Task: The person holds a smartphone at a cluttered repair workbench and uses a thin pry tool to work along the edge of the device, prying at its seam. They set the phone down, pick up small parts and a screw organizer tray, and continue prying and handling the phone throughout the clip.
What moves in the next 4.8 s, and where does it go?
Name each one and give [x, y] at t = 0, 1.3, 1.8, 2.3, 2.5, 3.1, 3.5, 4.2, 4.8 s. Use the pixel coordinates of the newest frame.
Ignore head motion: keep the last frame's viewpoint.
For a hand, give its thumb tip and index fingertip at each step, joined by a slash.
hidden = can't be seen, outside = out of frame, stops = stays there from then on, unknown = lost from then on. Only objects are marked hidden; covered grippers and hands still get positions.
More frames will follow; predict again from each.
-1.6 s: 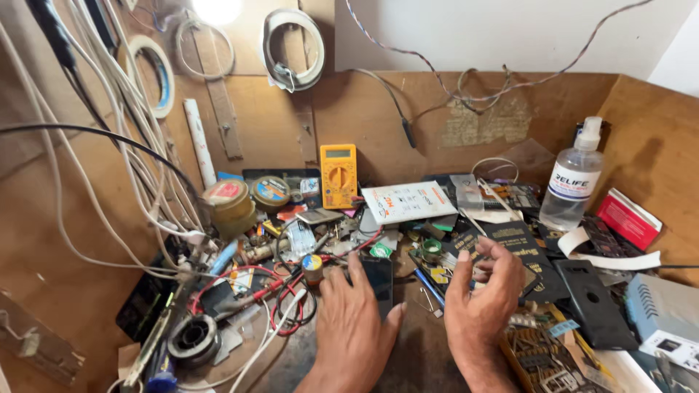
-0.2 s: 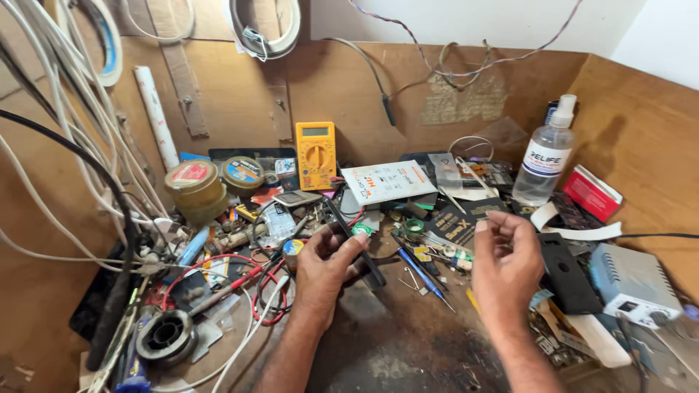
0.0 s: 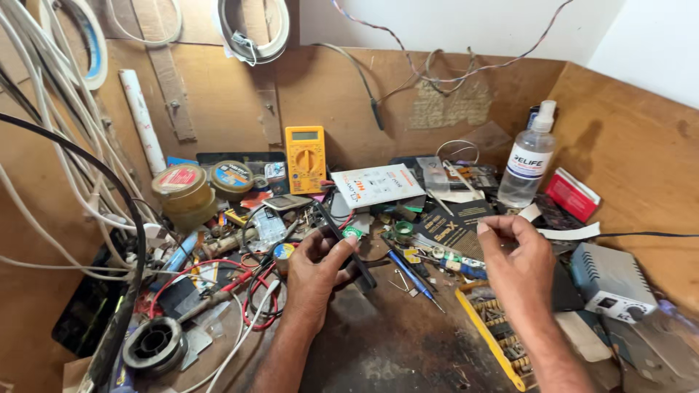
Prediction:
black and gold screen protector pack: [448, 231] [448, 231] [448, 231] [448, 231] [453, 234] [514, 202] [525, 220] [469, 219] [469, 219]
small clear plastic case: hidden hidden hidden hidden hidden [436, 241] [436, 241] [433, 240] [461, 226]
curled white paper strip: [562, 230] [562, 230] [529, 219] [553, 232] stops
right hand: [484, 227]/[487, 224] [458, 266]/[464, 264] [528, 229]/[535, 229] [484, 256]/[492, 249] [466, 265]/[482, 246] [534, 226]/[537, 232] [545, 238]/[549, 240] [447, 248]/[459, 242] [469, 233]/[479, 235]

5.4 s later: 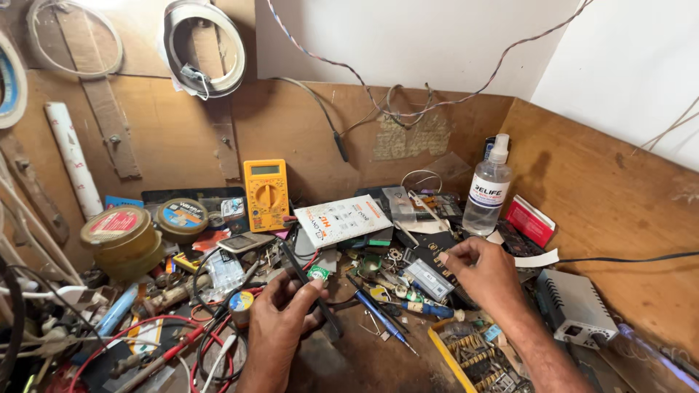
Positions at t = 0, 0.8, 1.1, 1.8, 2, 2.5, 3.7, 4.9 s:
black smartphone: [311, 289] [314, 285] [315, 288] [316, 297] [332, 304] [343, 298] [342, 283] [302, 294]
white screen protector box: [343, 221] [332, 219] [342, 174] [385, 182] [345, 181] [322, 213] [330, 227] [338, 234]
left hand: [315, 282]/[312, 270] [317, 278]/[305, 266] [317, 275]/[306, 265] [315, 272]/[318, 269] [338, 284]/[339, 278] [352, 289]/[349, 291] [352, 288]/[350, 292] [302, 269]/[303, 260]
right hand: [444, 259]/[454, 259] [341, 243]/[336, 210] [364, 196]/[362, 184] [399, 191]/[405, 193] [374, 200]/[372, 184] [338, 210]/[331, 193] [342, 234]/[346, 223] [415, 264]/[414, 252]

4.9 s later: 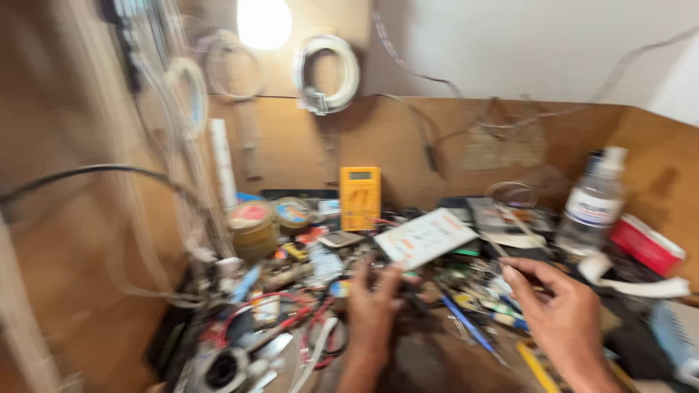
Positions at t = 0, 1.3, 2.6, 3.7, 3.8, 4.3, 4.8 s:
black smartphone: [395, 290] [413, 298] stops
black and gold screen protector pack: [554, 287] [554, 287] [554, 287] [536, 277] [534, 276] [680, 257] [657, 255]
small clear plastic case: [514, 294] [514, 294] [514, 294] [507, 298] [512, 298] [646, 257] [633, 267]
black phone back cover: [628, 333] [628, 333] [660, 255] [649, 275] [649, 275] [649, 275] hidden
left hand: [398, 267]/[396, 259] [424, 289]/[406, 278] [424, 288]/[411, 279] stops
right hand: [511, 276]/[509, 264] outside [666, 272]/[674, 257] [521, 296]/[559, 272] [527, 295]/[550, 278] [676, 262]/outside [651, 270]/[686, 247]

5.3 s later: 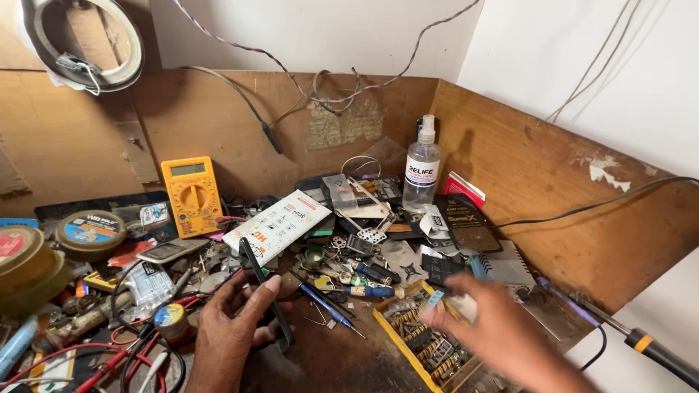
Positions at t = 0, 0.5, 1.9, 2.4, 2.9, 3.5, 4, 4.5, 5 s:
yellow screwdriver bit tray: [426, 336] [428, 319] [426, 326] [425, 337] [396, 303] [404, 313] stops
white flat plastic cover: [464, 307] [464, 307] [464, 307] [464, 307] [464, 307] [472, 314] [490, 324] [476, 332] [476, 332]
right hand: [426, 317]/[450, 286] [421, 338]/[447, 288] [417, 360]/[451, 292] [420, 377]/[457, 304] [381, 320]/[424, 276] [468, 329]/[478, 307] [476, 328]/[489, 315] [481, 302]/[472, 284] [442, 289]/[449, 266]

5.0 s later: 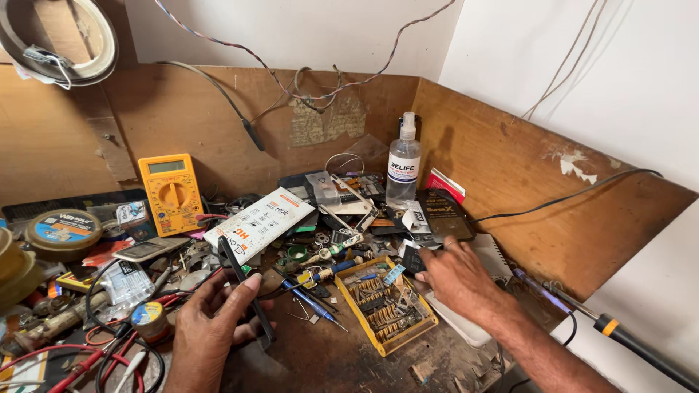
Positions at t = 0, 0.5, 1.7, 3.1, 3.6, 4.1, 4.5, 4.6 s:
yellow screwdriver bit tray: [386, 305] [386, 305] [386, 305] [386, 305] [386, 305] [399, 293] [425, 286] [419, 287]
flat black phone battery: [416, 260] [424, 247] [497, 214] [435, 211] stops
right hand: [423, 281]/[429, 259] [446, 259]/[438, 237] [499, 219]/[509, 200] [457, 219]/[445, 204] [391, 323]/[418, 277] [384, 326]/[425, 271] [411, 310]/[456, 265] [408, 313]/[451, 267]

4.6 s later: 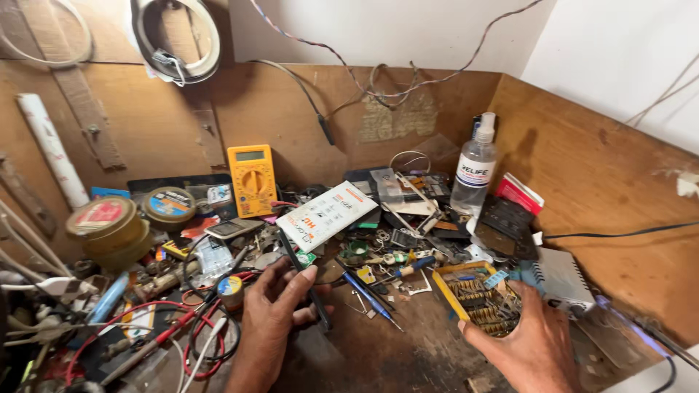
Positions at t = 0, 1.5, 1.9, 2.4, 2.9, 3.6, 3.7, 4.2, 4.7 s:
black smartphone: [305, 279] [296, 273] [303, 282] [310, 275] [302, 276] [319, 290] [330, 295] [337, 293] [290, 273]
left hand: [307, 272]/[307, 261] [303, 266]/[292, 245] [313, 263]/[303, 254] [319, 267]/[307, 254] [314, 265]/[299, 261] [334, 285]/[305, 253] [348, 294]/[318, 260] [357, 307]/[324, 259] [299, 266]/[293, 250]
right hand: [466, 325]/[519, 283] [359, 297]/[358, 287] [348, 274]/[354, 266] [372, 265]/[378, 263] [383, 258]/[388, 256] [431, 252]/[429, 250] [421, 253]/[422, 253] [406, 250]/[410, 256] [401, 251]/[406, 253]

